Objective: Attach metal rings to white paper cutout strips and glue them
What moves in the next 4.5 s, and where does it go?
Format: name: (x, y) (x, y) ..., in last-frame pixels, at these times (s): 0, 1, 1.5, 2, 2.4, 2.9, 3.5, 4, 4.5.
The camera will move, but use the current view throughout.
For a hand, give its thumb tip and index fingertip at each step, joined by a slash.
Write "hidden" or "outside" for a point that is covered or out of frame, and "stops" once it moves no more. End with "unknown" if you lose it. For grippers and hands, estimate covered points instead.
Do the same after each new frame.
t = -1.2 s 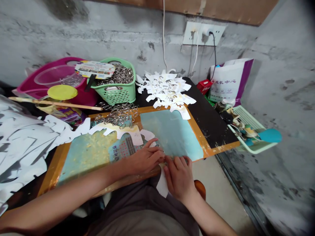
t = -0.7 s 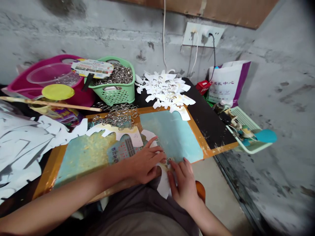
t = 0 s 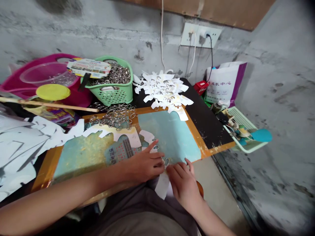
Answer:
white paper cutout strip with metal rings: (165, 165) (152, 178) (149, 181) (145, 169) (143, 166) (144, 166) (143, 174) (143, 164) (147, 183)
left hand: (159, 167)/(160, 170) (153, 166)/(155, 167) (148, 169)/(147, 169) (128, 168)/(146, 163) (150, 171)/(146, 165) (147, 176)/(149, 163) (148, 187)/(148, 176) (150, 167)/(145, 163) (148, 171)/(145, 175)
right hand: (173, 175)/(166, 173) (164, 174)/(170, 155) (167, 180)/(163, 152) (154, 173)/(156, 175) (152, 177)/(157, 181) (154, 174)/(156, 177) (158, 183)/(155, 186) (158, 179)/(164, 186) (163, 184)/(158, 187)

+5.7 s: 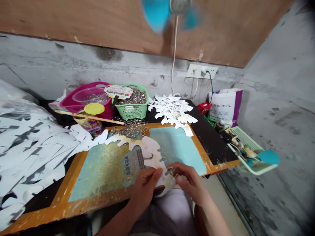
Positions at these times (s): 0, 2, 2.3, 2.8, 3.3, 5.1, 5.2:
white paper cutout strip with metal rings: (158, 164) (161, 180) (160, 169) (158, 169) (161, 172) (164, 176) (164, 176)
left hand: (162, 169)/(157, 183) (165, 168)/(164, 173) (165, 175)/(164, 180) (169, 186)/(161, 180) (164, 193)/(160, 175) (162, 167)/(160, 168) (164, 167)/(160, 167)
right hand: (174, 178)/(168, 175) (171, 181)/(170, 184) (170, 178)/(172, 184) (168, 178)/(169, 182) (166, 175)/(171, 181) (178, 167)/(168, 173) (179, 165)/(169, 171)

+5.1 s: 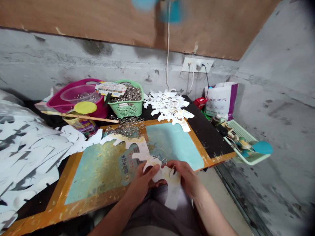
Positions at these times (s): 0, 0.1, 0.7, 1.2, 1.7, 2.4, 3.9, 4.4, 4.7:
white paper cutout strip with metal rings: (161, 172) (162, 172) (160, 166) (167, 155) (182, 143) stops
white paper cutout strip with metal rings: (126, 140) (126, 140) (126, 140) (126, 140) (126, 140) (136, 160) (149, 174) (152, 173) (152, 174)
left hand: (159, 164)/(158, 165) (161, 164)/(157, 164) (166, 168)/(164, 167) (175, 167)/(169, 156) (142, 157)/(143, 155) (143, 166)/(142, 170) (154, 173)/(159, 168) (158, 174)/(157, 177) (157, 172)/(157, 175)
right hand: (175, 163)/(165, 169) (176, 161)/(167, 168) (171, 167)/(168, 163) (178, 153)/(177, 145) (154, 148)/(153, 142) (147, 169)/(149, 159) (162, 173)/(159, 177) (163, 170)/(158, 174) (164, 175)/(162, 179)

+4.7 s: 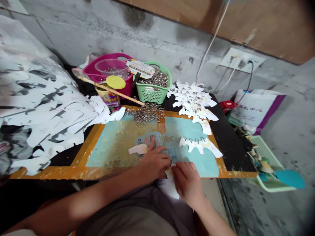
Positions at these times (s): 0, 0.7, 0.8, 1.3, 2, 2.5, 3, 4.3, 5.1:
white paper cutout strip with metal rings: (164, 165) (167, 167) (168, 167) (170, 167) (169, 166) (170, 166) (170, 167) (170, 169) (169, 170)
left hand: (169, 165)/(168, 167) (169, 167)/(169, 169) (170, 169)/(170, 169) (171, 170)/(171, 170) (170, 170)/(173, 170) (170, 167)/(172, 168) (169, 168)/(169, 169) (166, 173)/(176, 169) (166, 171)/(170, 172)
right hand: (176, 170)/(172, 174) (177, 170)/(177, 175) (178, 171)/(178, 175) (182, 177)/(174, 167) (186, 167)/(186, 156) (179, 168)/(174, 167) (179, 172)/(177, 173) (179, 177)/(175, 167) (177, 182)/(170, 173)

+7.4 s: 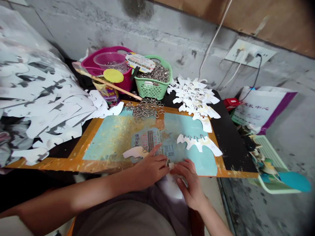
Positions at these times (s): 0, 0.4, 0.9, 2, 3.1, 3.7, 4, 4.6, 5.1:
left hand: (165, 170)/(166, 173) (164, 170)/(167, 172) (165, 171)/(167, 172) (167, 172)/(168, 171) (171, 164)/(168, 168) (170, 168)/(168, 171) (169, 168)/(168, 171) (169, 169)/(168, 170) (170, 169)/(171, 168)
right hand: (180, 179)/(174, 168) (182, 169)/(180, 154) (176, 166)/(172, 154) (177, 167)/(182, 152) (176, 166)/(181, 150) (177, 166)/(179, 150) stops

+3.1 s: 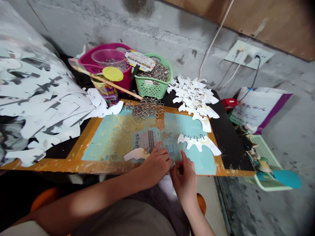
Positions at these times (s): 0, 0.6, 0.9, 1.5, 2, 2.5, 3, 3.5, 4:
white paper cutout strip with metal rings: (168, 168) (168, 166) (168, 167) (168, 167) (168, 166) (168, 166) (165, 164) (161, 162) (167, 167)
left hand: (172, 164)/(168, 167) (170, 168)/(168, 170) (170, 168)/(168, 170) (170, 169)/(169, 170) (170, 168)/(171, 167) (170, 169)/(171, 169) (165, 178)/(170, 173) (165, 181)/(170, 173) (167, 170)/(170, 153)
right hand: (176, 165)/(182, 150) (177, 166)/(180, 150) (177, 166)/(180, 149) (177, 166)/(180, 148) (178, 165)/(179, 149) (180, 171)/(183, 153) (177, 177)/(170, 169) (184, 161)/(184, 156) (181, 166)/(182, 167)

